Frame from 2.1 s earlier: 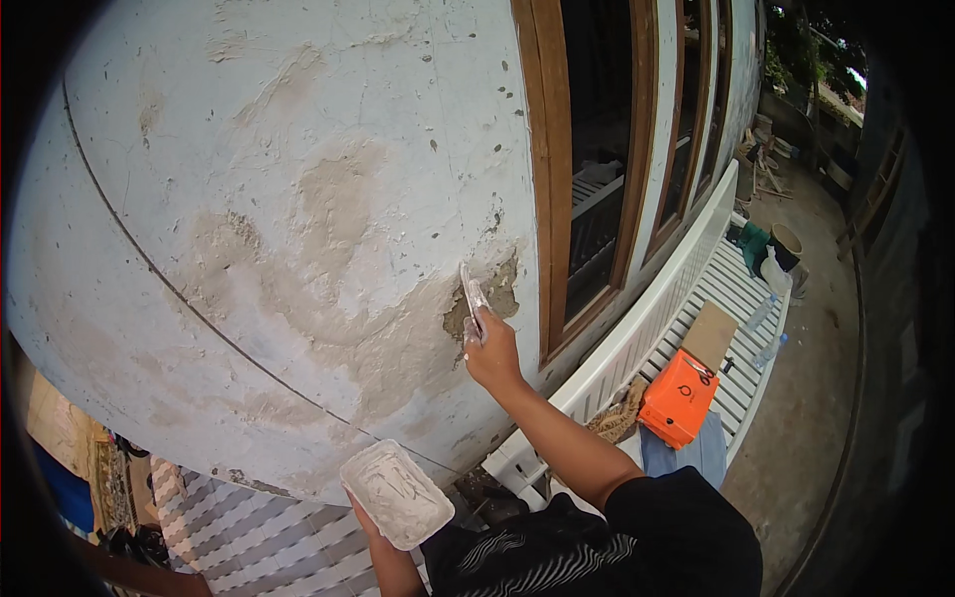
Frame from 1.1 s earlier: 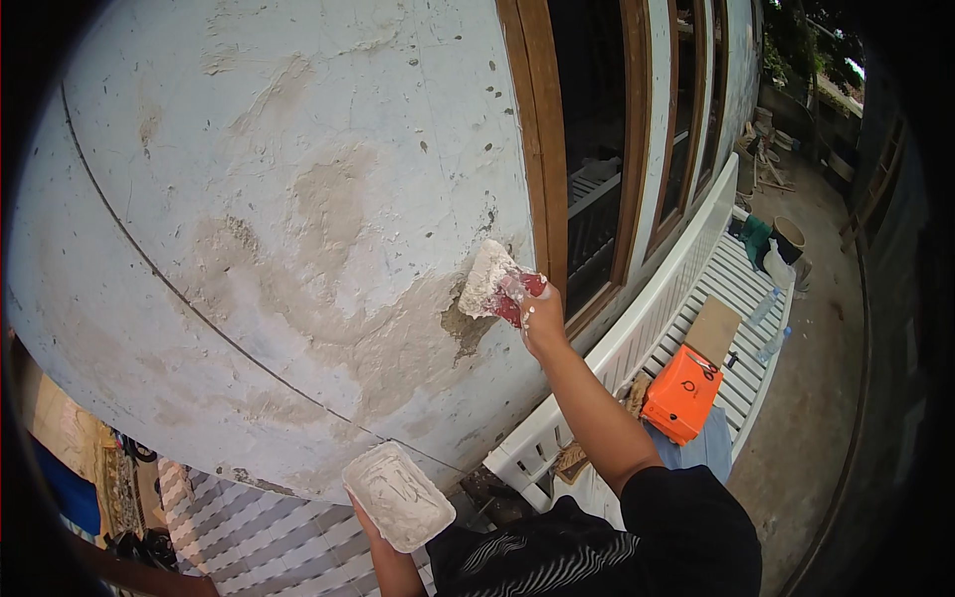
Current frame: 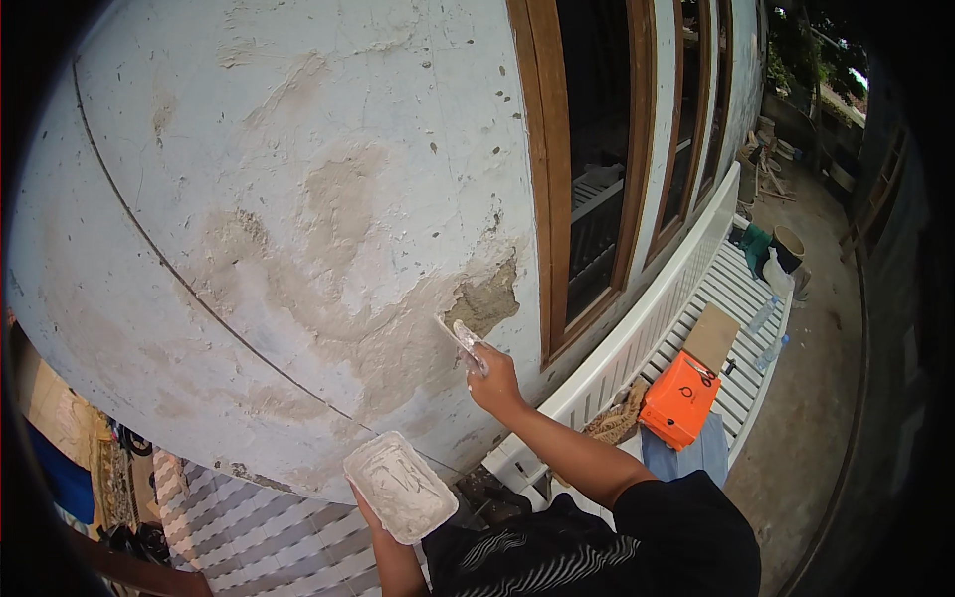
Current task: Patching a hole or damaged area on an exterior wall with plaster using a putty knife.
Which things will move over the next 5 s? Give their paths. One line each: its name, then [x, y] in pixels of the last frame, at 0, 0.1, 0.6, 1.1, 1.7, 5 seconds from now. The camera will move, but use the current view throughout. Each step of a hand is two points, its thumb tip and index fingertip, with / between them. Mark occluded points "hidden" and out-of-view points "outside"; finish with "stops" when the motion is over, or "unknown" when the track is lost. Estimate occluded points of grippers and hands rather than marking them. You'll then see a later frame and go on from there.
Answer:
red putty knife: [464, 342] [462, 358] [481, 387] [443, 432] [409, 437] [455, 398]
white plastic plaster tub: [400, 487] [400, 485] [395, 486] [389, 482] [376, 479] [358, 478]
left hand: [347, 472]/[372, 448] [346, 473]/[370, 448] [338, 492]/[362, 459] [336, 494]/[356, 455] [330, 507]/[341, 452] [328, 522]/[317, 474]
right hand: [472, 363]/[469, 348] [470, 378]/[466, 363] [504, 385]/[493, 374] [460, 418]/[456, 407] [422, 441]/[425, 421] [479, 395]/[469, 395]

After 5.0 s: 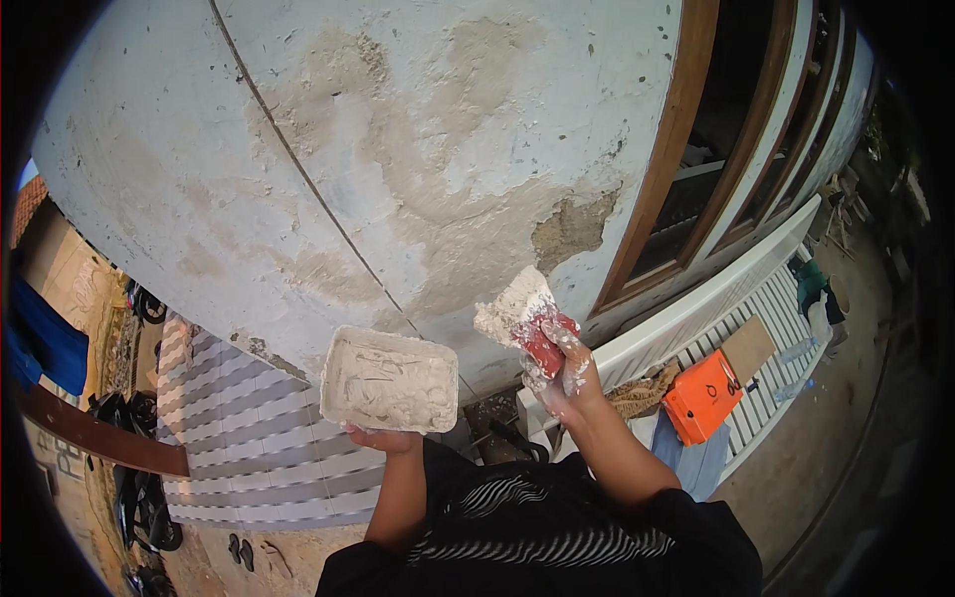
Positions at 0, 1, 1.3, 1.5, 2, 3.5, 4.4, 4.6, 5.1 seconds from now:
red putty knife: [524, 318] [640, 212] [643, 207] [640, 190] [670, 218] [641, 212] [647, 221] [643, 197] [609, 221]
left hand: [344, 426]/[344, 369] [333, 414]/[346, 367] [337, 411]/[350, 367] [336, 412]/[350, 368] [337, 413]/[352, 369] [335, 404]/[352, 361] [342, 400]/[360, 357] [337, 405]/[353, 361] [346, 402]/[364, 356]
right hand: [552, 321]/[539, 319] [651, 215]/[640, 206] [651, 207]/[642, 202] [645, 185]/[636, 183] [672, 229]/[666, 211] [645, 223]/[648, 211] [642, 234]/[647, 216] [637, 210]/[645, 195] [611, 234]/[620, 216]

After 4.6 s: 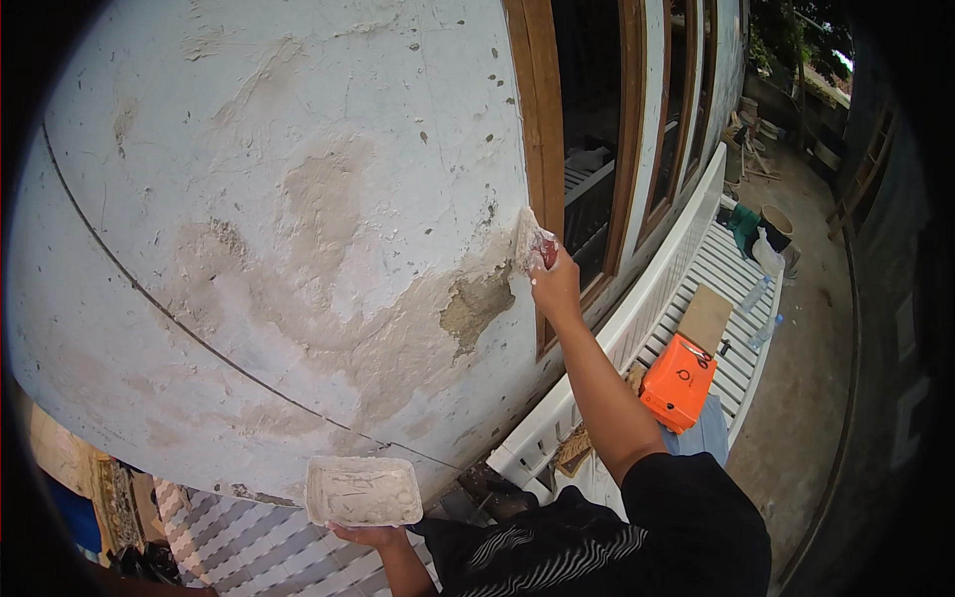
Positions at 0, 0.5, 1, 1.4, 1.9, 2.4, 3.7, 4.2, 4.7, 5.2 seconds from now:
red putty knife: [536, 243] [510, 279] [479, 285] [537, 257] [484, 314] [491, 283] [538, 285] [527, 261] [532, 288] [529, 309]
left hand: [325, 523]/[326, 480] [331, 519]/[333, 473] [331, 518]/[331, 475] [334, 521]/[334, 479] [328, 544]/[324, 500] [326, 541]/[324, 501] [327, 536]/[326, 497] [327, 534]/[327, 495] unknown
right hand: [533, 259]/[537, 240] [516, 291]/[519, 270] [483, 318]/[485, 305] [531, 276]/[534, 266] [493, 334]/[493, 323] [498, 310]/[501, 299] [549, 279]/[550, 280] [519, 292]/[515, 274] [531, 313]/[527, 301] [526, 335]/[521, 325]

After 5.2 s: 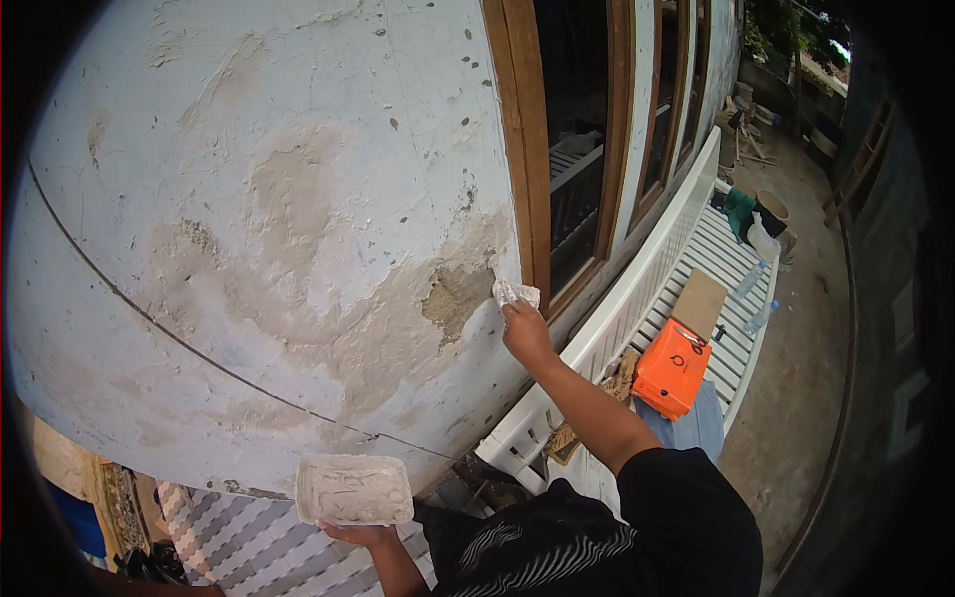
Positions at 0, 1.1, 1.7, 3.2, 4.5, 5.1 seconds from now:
red putty knife: [516, 297] [508, 262] [531, 255] [521, 317] [481, 300] [466, 309]
right hand: [514, 323]/[508, 313] [507, 296]/[502, 277] [527, 275]/[528, 259] [525, 331]/[522, 316] [486, 321]/[488, 319] [472, 326]/[477, 326]

